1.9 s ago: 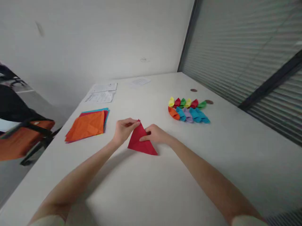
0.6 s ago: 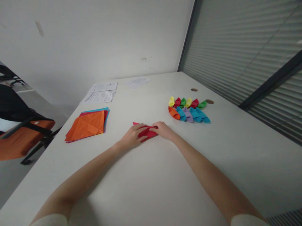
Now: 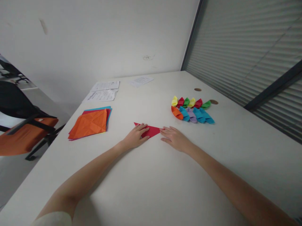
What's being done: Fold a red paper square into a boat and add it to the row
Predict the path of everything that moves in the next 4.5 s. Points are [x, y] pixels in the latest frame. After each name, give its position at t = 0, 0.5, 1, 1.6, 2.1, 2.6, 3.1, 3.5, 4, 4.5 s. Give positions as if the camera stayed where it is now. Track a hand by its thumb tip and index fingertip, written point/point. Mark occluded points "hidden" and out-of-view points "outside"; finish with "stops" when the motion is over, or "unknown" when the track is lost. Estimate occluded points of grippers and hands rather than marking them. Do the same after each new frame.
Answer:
red origami paper: [150, 131] [148, 130] [141, 115] [146, 125] [152, 132] [149, 130] [150, 130] [151, 130] stops
left hand: [149, 137]/[150, 129] [150, 141]/[149, 129] [138, 117]/[140, 121] [140, 118]/[140, 117] [149, 141]/[153, 133] [150, 138]/[150, 134] [149, 136]/[149, 134] [152, 141]/[151, 140] [152, 144]/[152, 142] [152, 143]/[154, 139]
right hand: [161, 138]/[158, 133] [156, 132]/[155, 133] [167, 115]/[167, 104] [156, 124]/[155, 123] [159, 128]/[157, 129] [151, 136]/[149, 135] [154, 132]/[153, 134] [155, 130]/[156, 133] stops

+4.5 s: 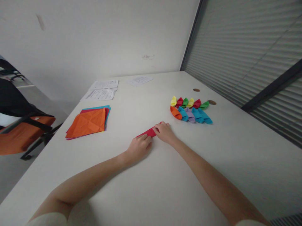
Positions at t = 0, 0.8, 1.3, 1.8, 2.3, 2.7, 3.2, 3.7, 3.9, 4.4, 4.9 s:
left hand: [150, 143]/[152, 138] [151, 145]/[151, 143] [152, 145]/[151, 142] [153, 146]/[153, 140] [153, 147]/[151, 144] [156, 150]/[152, 142] [155, 149]/[153, 141] [154, 150]/[152, 142] [154, 149]/[151, 143] [154, 149]/[152, 142] [152, 144]/[153, 134]
right hand: [153, 128]/[155, 132] [153, 128]/[154, 130] [152, 128]/[154, 130] [152, 128]/[154, 130] [153, 128]/[154, 130] [156, 125]/[157, 127] [152, 135]/[159, 129] [162, 128]/[166, 125] [158, 125]/[158, 128] unknown

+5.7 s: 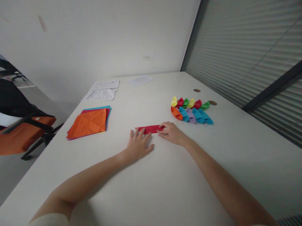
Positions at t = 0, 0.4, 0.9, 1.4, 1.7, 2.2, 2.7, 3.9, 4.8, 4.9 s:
left hand: [153, 145]/[151, 134] [152, 145]/[150, 134] [152, 145]/[151, 133] [152, 144]/[151, 133] [152, 142]/[152, 131] [150, 138]/[148, 121] [144, 134]/[148, 133] [146, 136]/[149, 133] [149, 141]/[150, 139] [150, 143]/[150, 139]
right hand: [159, 135]/[157, 133] [173, 123]/[166, 118] [163, 128]/[163, 126] [157, 133]/[158, 130] [154, 137]/[152, 132] [155, 136]/[152, 131] [156, 131]/[155, 128] [154, 133]/[150, 129] [153, 136]/[152, 133] [154, 137]/[153, 133]

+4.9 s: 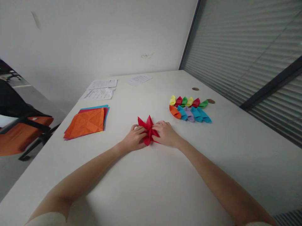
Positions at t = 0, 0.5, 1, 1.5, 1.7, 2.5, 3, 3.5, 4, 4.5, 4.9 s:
left hand: [148, 142]/[148, 138] [152, 147]/[150, 139] [152, 142]/[151, 137] [143, 137]/[148, 132] [145, 137]/[149, 133] [145, 137]/[149, 132] [144, 139]/[149, 138] [143, 139]/[148, 139] [141, 141]/[144, 142] [143, 138]/[143, 140] [145, 140]/[147, 140]
right hand: [152, 136]/[151, 132] [154, 130]/[152, 132] [155, 131]/[154, 131] [152, 133]/[150, 132] [152, 133]/[150, 133] [155, 135]/[150, 135] [157, 136]/[151, 135] [155, 136]/[151, 136] [154, 134]/[152, 133] stops

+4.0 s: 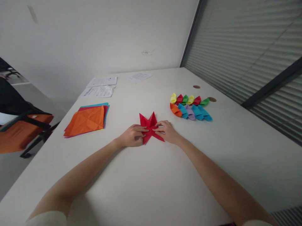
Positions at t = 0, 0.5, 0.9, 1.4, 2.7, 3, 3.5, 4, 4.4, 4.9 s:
red origami paper: [150, 128] [149, 128] [149, 128] [149, 127] [149, 126] [147, 127] [145, 129] [144, 131] [146, 130] [148, 127]
left hand: [141, 139]/[144, 140] [143, 136]/[143, 138] [146, 138]/[147, 138] [145, 136]/[147, 136] [150, 140]/[150, 133] [143, 132]/[143, 133] [148, 134]/[146, 129] [143, 136]/[147, 132] [146, 134]/[149, 130] [155, 143]/[152, 130]
right hand: [155, 132]/[152, 131] [154, 133]/[152, 131] [155, 131]/[152, 130] [154, 131]/[150, 128] [150, 136]/[148, 129] [155, 126]/[154, 123] [150, 133]/[150, 129] [148, 133]/[149, 133] [152, 130]/[151, 130] [153, 126]/[157, 130]

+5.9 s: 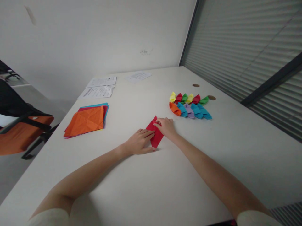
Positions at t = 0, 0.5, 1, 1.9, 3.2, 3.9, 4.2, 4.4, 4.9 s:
red origami paper: [154, 132] [153, 132] [153, 132] [152, 131] [150, 129] stops
left hand: [156, 150]/[157, 137] [154, 149]/[155, 138] [154, 149]/[154, 138] [147, 132]/[151, 131] [147, 134]/[149, 127] stops
right hand: [154, 123]/[155, 123] [147, 123]/[148, 123] [147, 123]/[149, 123] [152, 120]/[155, 121] [152, 131]/[150, 124] [153, 127]/[153, 122] [149, 134]/[147, 127] [149, 133]/[148, 128] [154, 127]/[154, 123]

